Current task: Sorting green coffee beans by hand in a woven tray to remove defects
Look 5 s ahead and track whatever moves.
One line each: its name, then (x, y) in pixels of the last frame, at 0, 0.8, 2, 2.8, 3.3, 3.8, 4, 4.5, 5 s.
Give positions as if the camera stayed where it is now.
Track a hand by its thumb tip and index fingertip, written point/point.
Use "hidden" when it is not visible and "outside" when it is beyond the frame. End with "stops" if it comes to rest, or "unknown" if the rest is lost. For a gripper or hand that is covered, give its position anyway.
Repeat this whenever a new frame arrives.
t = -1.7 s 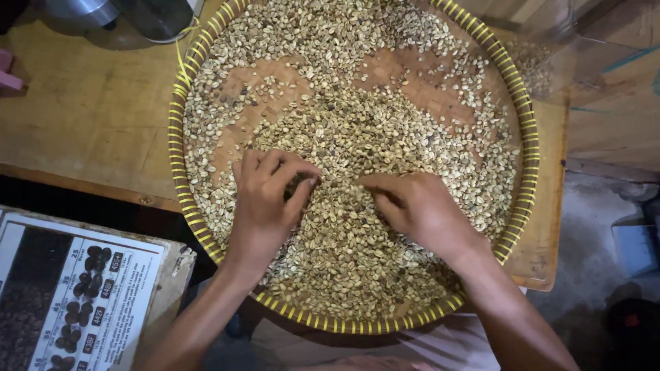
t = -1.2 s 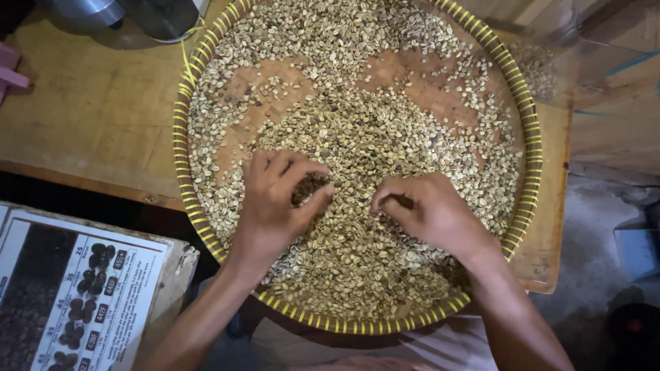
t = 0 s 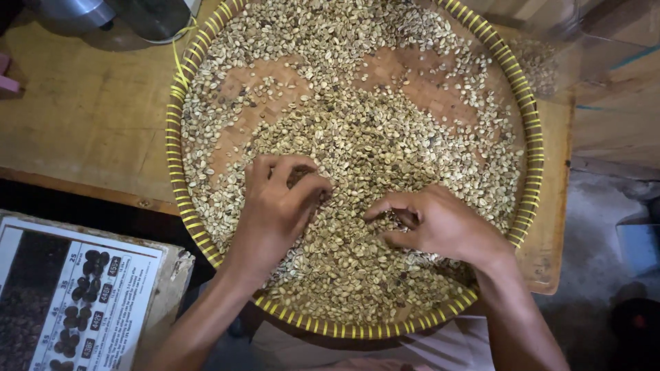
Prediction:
left hand: (319, 196)/(328, 189) (324, 205)/(334, 193) (322, 201)/(332, 192) (300, 179)/(307, 168) (334, 209)/(329, 177) (336, 217)/(328, 208) (335, 208)/(327, 199) (336, 203)/(327, 188) (352, 232)/(343, 196)
right hand: (378, 241)/(362, 217) (354, 225)/(345, 222) (353, 237)/(346, 230) (357, 220)/(347, 209) (367, 209)/(355, 200) (364, 234)/(354, 223) (362, 262)/(349, 235) (379, 213)/(373, 204) (365, 230)/(363, 212)

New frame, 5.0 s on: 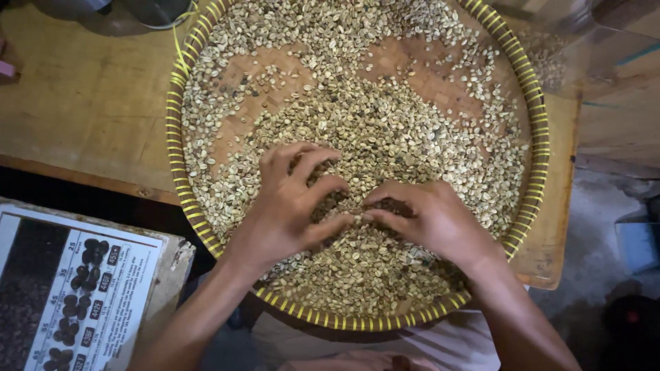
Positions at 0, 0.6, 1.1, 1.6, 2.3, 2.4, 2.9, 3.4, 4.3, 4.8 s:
left hand: (355, 224)/(346, 187) (346, 211)/(339, 186) (346, 213)/(336, 190) (351, 217)/(341, 187) (355, 216)/(347, 188) (369, 256)/(361, 200) (354, 222)/(350, 202) (358, 214)/(352, 184) (351, 215)/(353, 192) (345, 206)/(350, 184)
right hand: (368, 223)/(366, 204) (338, 256)/(332, 255) (345, 252)/(336, 255) (380, 212)/(381, 219) (400, 187)/(379, 194) (401, 188)/(376, 179) (399, 282)/(384, 257) (367, 223)/(354, 212) (361, 264)/(375, 234) (415, 207)/(410, 188)

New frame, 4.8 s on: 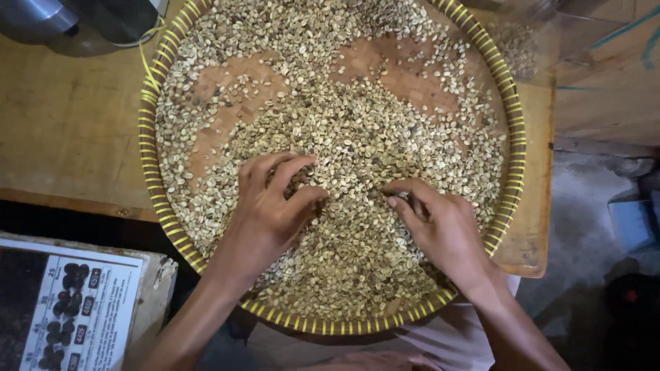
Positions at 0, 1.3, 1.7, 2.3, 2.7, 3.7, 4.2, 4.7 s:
left hand: (323, 212)/(324, 190) (332, 221)/(322, 199) (326, 217)/(320, 198) (330, 223)/(332, 197) (318, 208)/(319, 187) (322, 207)/(317, 189) stops
right hand: (392, 207)/(386, 189) (388, 219)/(365, 202) (377, 219)/(361, 177) (378, 220)/(360, 207) (356, 223)/(340, 207) (342, 232)/(333, 220) (363, 205)/(359, 216) (389, 189)/(388, 215)

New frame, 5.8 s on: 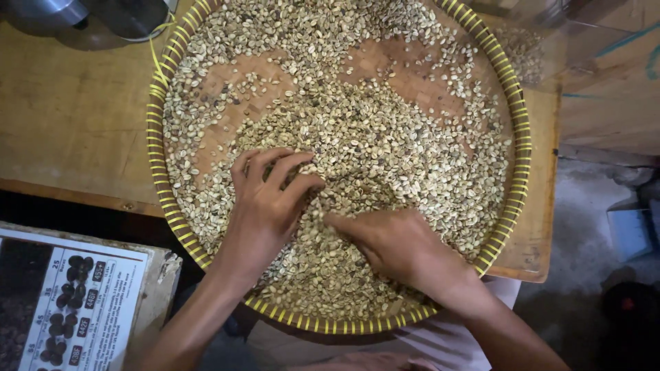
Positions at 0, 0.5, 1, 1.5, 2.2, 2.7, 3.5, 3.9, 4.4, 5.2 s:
left hand: (313, 199)/(320, 180) (325, 197)/(317, 173) (311, 194)/(317, 173) (310, 192)/(318, 171) (342, 234)/(357, 208) (342, 232)/(353, 211) (342, 231)/(339, 215) (343, 231)/(340, 209) (348, 238)/(356, 207) (352, 237)/(355, 214)
right hand: (351, 232)/(324, 218) (383, 207)/(366, 177) (413, 195)/(396, 168) (386, 219)/(366, 210) (375, 232)/(364, 223) (376, 230)/(368, 223) (370, 240)/(365, 227) (362, 238)/(355, 231) (417, 204)/(412, 225) (393, 223)/(379, 229)

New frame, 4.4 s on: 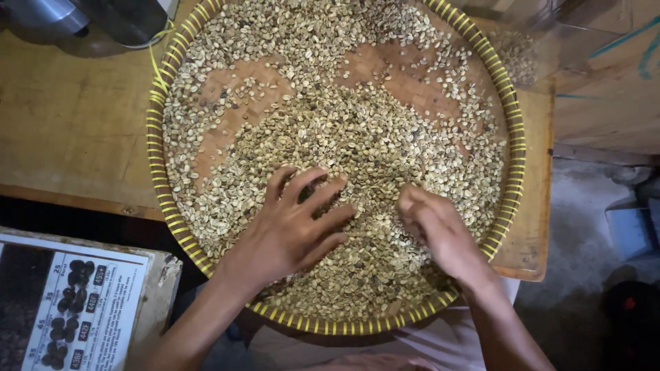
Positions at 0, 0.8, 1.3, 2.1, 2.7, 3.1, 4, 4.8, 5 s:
left hand: (347, 240)/(355, 209) (351, 239)/(354, 216) (346, 231)/(340, 212) (350, 244)/(349, 229) (338, 233)/(349, 204) (336, 221)/(339, 196) (322, 201)/(318, 184) (347, 241)/(353, 209) (353, 251)/(366, 207)
right hand: (414, 205)/(410, 226) (391, 224)/(377, 230) (368, 226)/(361, 209) (421, 189)/(420, 214) (407, 203)/(400, 191) (388, 207)/(382, 193) (392, 206)/(386, 203) (394, 202)/(395, 212) (395, 204)/(397, 216)

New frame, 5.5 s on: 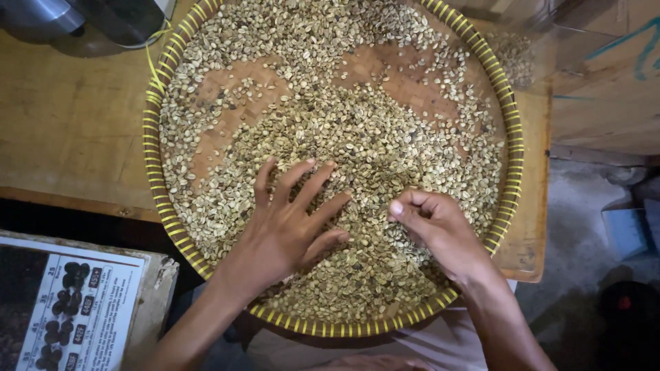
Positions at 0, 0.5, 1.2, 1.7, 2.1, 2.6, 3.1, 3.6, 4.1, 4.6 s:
green coffee beans: (353, 197) (351, 197) (349, 199) (351, 197) (348, 197) (342, 196) (326, 198) (320, 200) (316, 198) (314, 201)
left hand: (347, 241)/(349, 192) (346, 242)/(343, 191) (339, 235)/(345, 201) (348, 244)/(356, 219) (335, 232)/(331, 217) (307, 193)/(305, 171) (279, 177)/(280, 170) (288, 179)/(277, 170) (265, 177)/(264, 171) (289, 191)/(275, 167)
right hand: (394, 210)/(391, 221) (396, 197)/(401, 225) (372, 241)/(351, 232) (391, 229)/(371, 218) (391, 207)/(373, 196) (329, 218)/(326, 188) (327, 197)/(327, 175) (321, 219)/(314, 209) (297, 217)/(292, 205) (323, 196)/(328, 196)

